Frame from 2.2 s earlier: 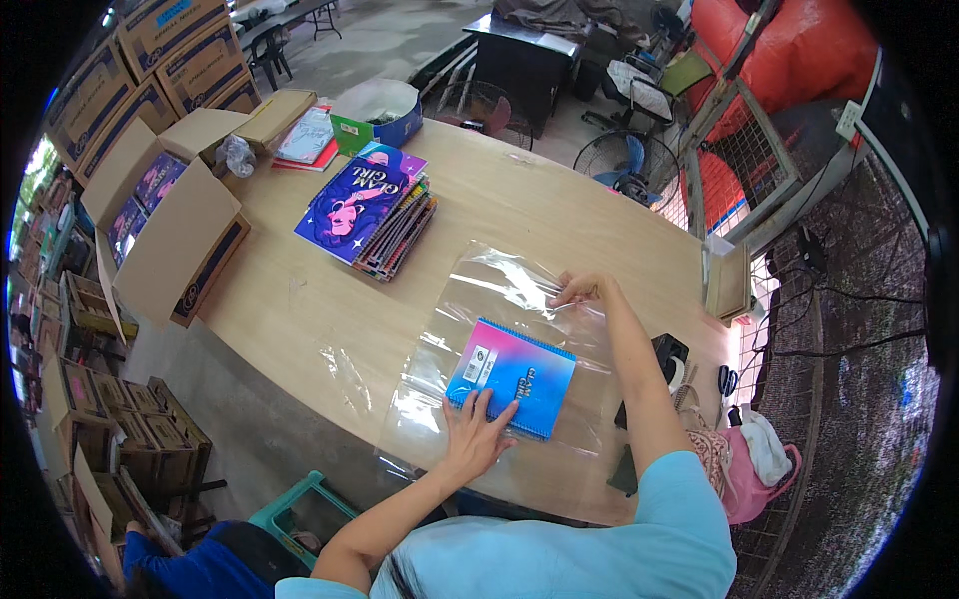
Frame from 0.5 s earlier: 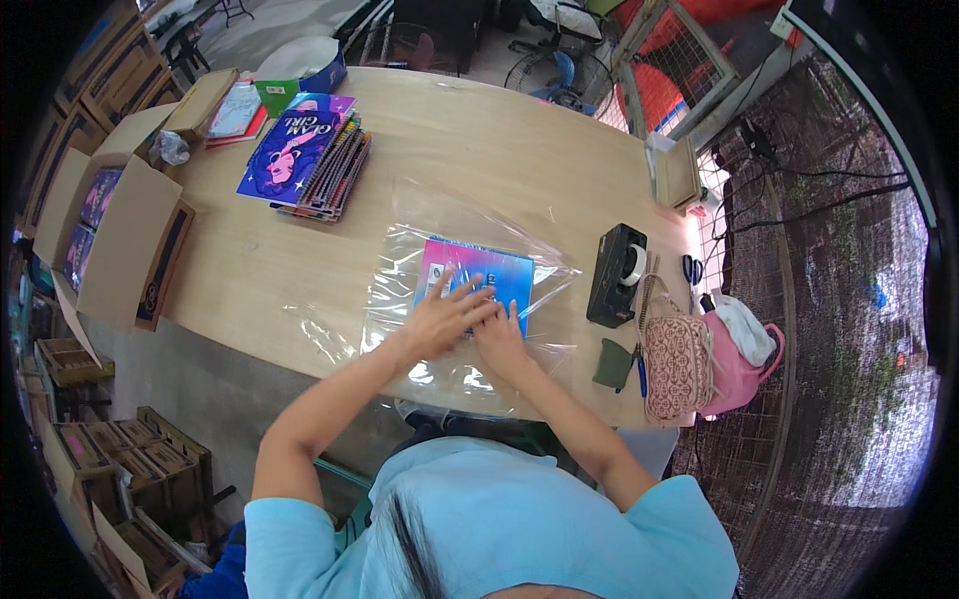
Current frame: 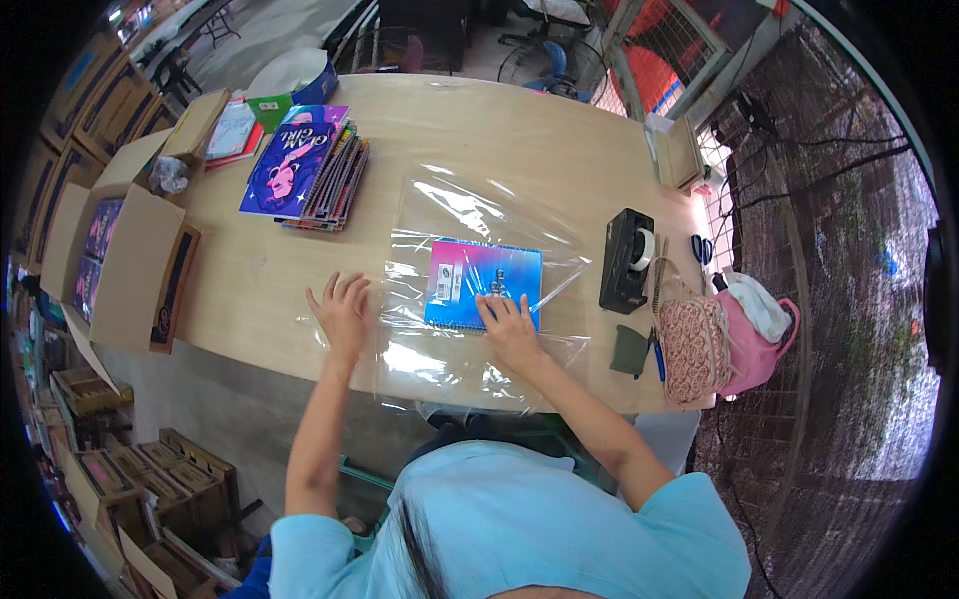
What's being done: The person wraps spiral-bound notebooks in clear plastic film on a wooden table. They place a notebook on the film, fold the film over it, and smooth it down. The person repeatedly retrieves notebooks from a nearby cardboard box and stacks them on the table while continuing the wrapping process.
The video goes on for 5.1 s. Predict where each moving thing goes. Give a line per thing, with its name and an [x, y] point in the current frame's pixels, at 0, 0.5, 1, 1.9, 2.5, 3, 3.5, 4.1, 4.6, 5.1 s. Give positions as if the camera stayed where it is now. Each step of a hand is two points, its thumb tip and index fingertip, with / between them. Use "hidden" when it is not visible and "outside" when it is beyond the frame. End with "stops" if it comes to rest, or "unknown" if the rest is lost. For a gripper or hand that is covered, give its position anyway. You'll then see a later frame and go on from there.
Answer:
stack of spiral notebooks: [482, 286] [482, 286] [482, 286] [478, 293] [504, 316] [506, 325] [508, 320] [500, 313] [505, 301] [503, 302]
clear plastic film sheet: [482, 289] [488, 291] [484, 293] [476, 299] [504, 309] [503, 319] [508, 317] [500, 311] [506, 298] [504, 298]
left hand: [409, 310]/[408, 294] [471, 330]/[470, 312] [473, 330]/[472, 311] [461, 364]/[464, 360] [495, 365]/[436, 314] [491, 366]/[482, 335] [467, 387]/[519, 340] [490, 381]/[510, 316] [472, 371]/[498, 310] [469, 371]/[497, 310]
right hand: [492, 328]/[482, 298] [592, 330]/[597, 320] [628, 306]/[623, 310] [449, 275]/[464, 236] [515, 324]/[551, 281] [605, 310]/[619, 285] [549, 318]/[543, 311] [490, 307]/[510, 211] [637, 262]/[642, 269] [618, 303]/[615, 307]

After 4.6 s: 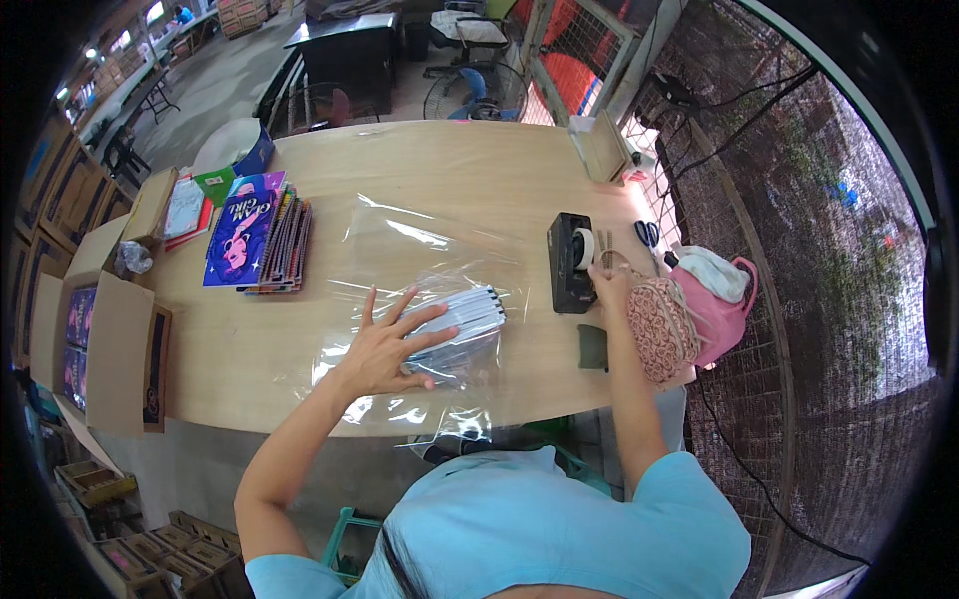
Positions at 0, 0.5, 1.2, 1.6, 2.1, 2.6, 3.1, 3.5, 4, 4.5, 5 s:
left hand: [438, 396]/[451, 335] [435, 396]/[450, 335] [451, 366]/[460, 328] [400, 254]/[376, 207] [441, 353]/[421, 319] [425, 330]/[425, 319] [428, 340]/[429, 310] [442, 350]/[442, 302] stops
right hand: [581, 262]/[588, 268] [574, 306]/[571, 310] [459, 312]/[464, 236] [489, 324]/[492, 273] [484, 323]/[491, 303] [475, 304]/[462, 267] [473, 358]/[468, 359] [574, 294]/[576, 289] [578, 307]/[575, 313] [461, 345]/[465, 357] [462, 349]/[468, 363]

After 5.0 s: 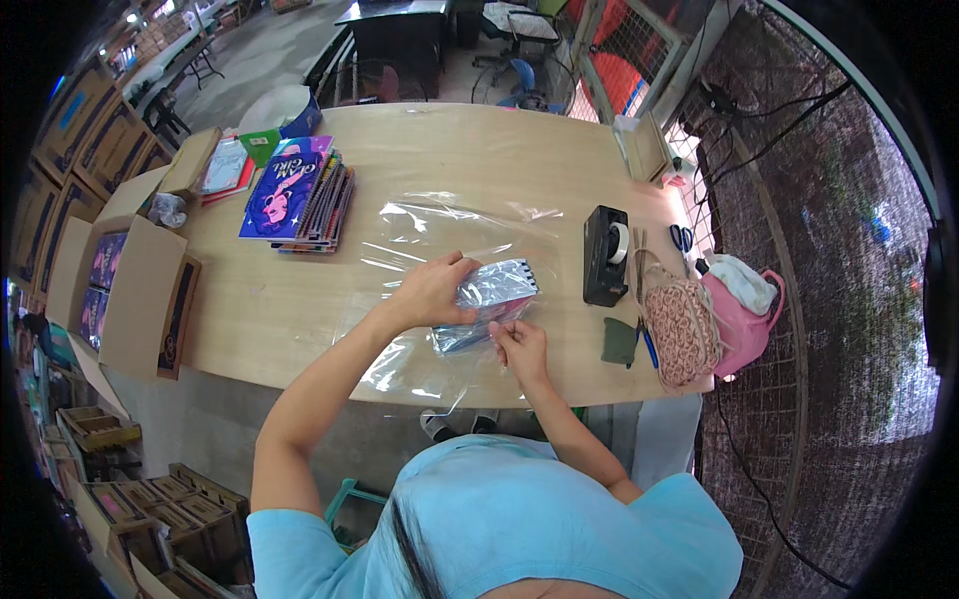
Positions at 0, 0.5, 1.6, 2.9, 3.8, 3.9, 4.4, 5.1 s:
left hand: [471, 315]/[474, 269] [502, 308]/[491, 260] [427, 309]/[421, 239] [453, 390]/[464, 325] [430, 385]/[494, 333] [436, 380]/[495, 329] [454, 376]/[478, 323] [441, 378]/[473, 320]
right hand: [490, 325]/[495, 340] [471, 348]/[484, 348] [556, 305]/[559, 273] [570, 348]/[563, 328] [478, 317]/[467, 289] [473, 315]/[467, 253] [464, 277]/[489, 217] [618, 287]/[617, 294]

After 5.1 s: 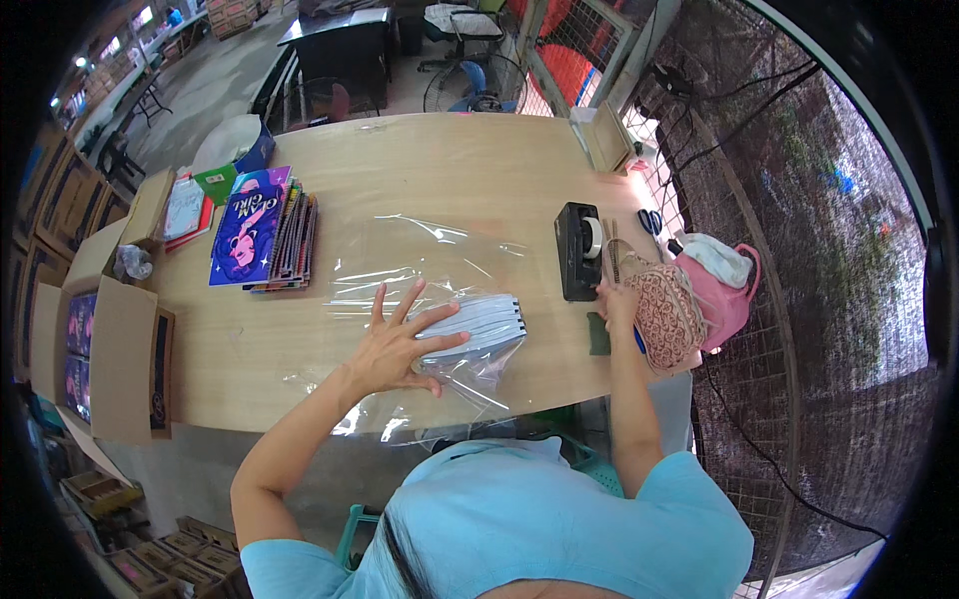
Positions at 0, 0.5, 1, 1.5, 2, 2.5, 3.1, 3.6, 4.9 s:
left hand: [441, 401]/[465, 339] [439, 402]/[468, 339] [467, 309]/[465, 293] [426, 304]/[397, 262] [452, 328]/[430, 326] [449, 324]/[450, 309] [446, 326]/[445, 319] [457, 353]/[465, 297] [470, 350]/[459, 301]
right hand: [599, 281]/[598, 288] [478, 307]/[485, 235] [507, 344]/[511, 278] [517, 350]/[532, 318] [491, 318]/[503, 308] [498, 303]/[490, 281] [481, 351]/[475, 352] [523, 335]/[520, 320] [487, 346]/[498, 354]

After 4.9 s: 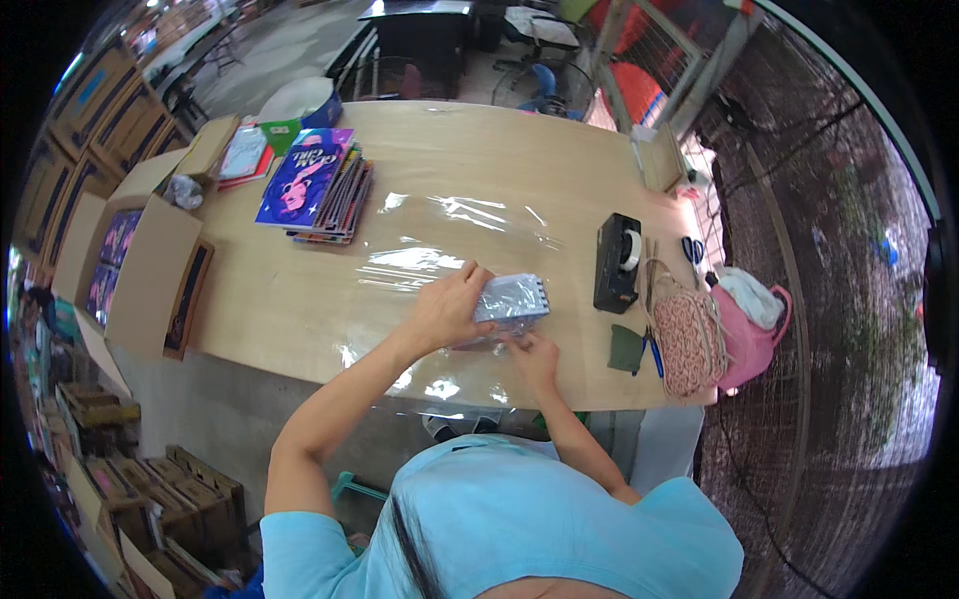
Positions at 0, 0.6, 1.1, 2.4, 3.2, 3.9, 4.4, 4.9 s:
stack of spiral notebooks: [498, 307] [324, 230] [94, 255] [92, 281] stops
clear plastic film sheet: [498, 307] [324, 230] [94, 255] [92, 281] stops
stack of spiral notebooks: [306, 181] [306, 181] [306, 181] [337, 181] [383, 192] [504, 312] [493, 295] [502, 310]
left hand: [490, 331]/[488, 282] [277, 359]/[205, 307] [138, 323]/[114, 317] [313, 161]/[312, 177] [331, 174]/[324, 175] [460, 338]/[458, 281] [486, 329]/[456, 265] [484, 329]/[458, 271]
right hand: [507, 336]/[517, 347] [372, 234]/[371, 204] [97, 247]/[92, 220] [355, 160]/[352, 166] [406, 193]/[405, 190] [547, 328]/[541, 303] [520, 321]/[543, 274] [533, 322]/[543, 285]

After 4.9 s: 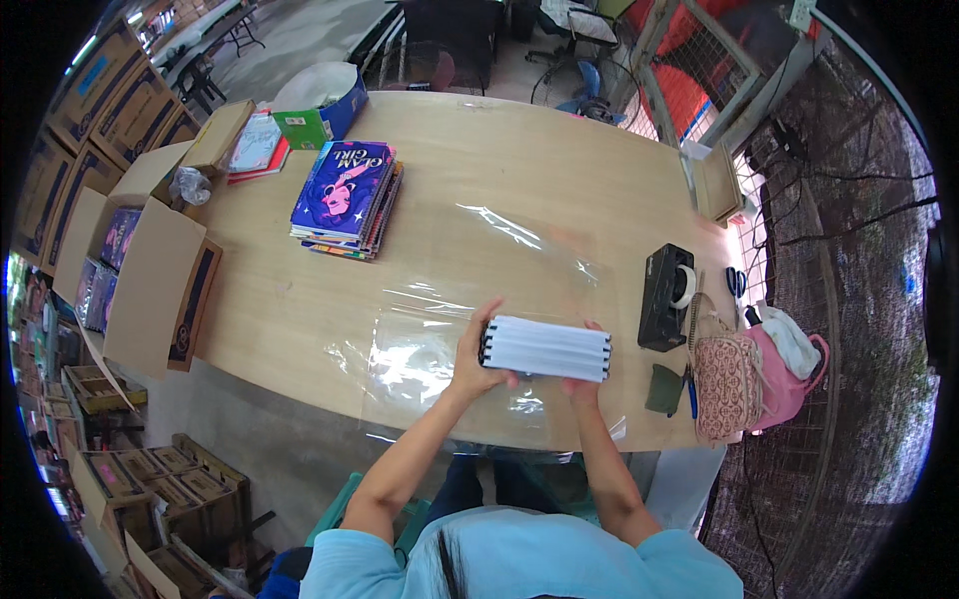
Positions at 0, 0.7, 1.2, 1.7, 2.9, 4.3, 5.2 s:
stack of spiral notebooks: [545, 350] [534, 348] [536, 362] [506, 340] [499, 313] stops
left hand: [527, 374]/[499, 303] [519, 380]/[500, 322] [513, 390]/[490, 330] [452, 360]/[470, 363] [463, 392]/[467, 375] [430, 320]/[436, 330] [412, 334]/[426, 326]
right hand: [579, 366]/[588, 317] [522, 412]/[563, 293] [569, 363]/[577, 343] [487, 296]/[511, 288] [476, 416]/[476, 388] [526, 429]/[520, 421] [600, 342]/[601, 337]

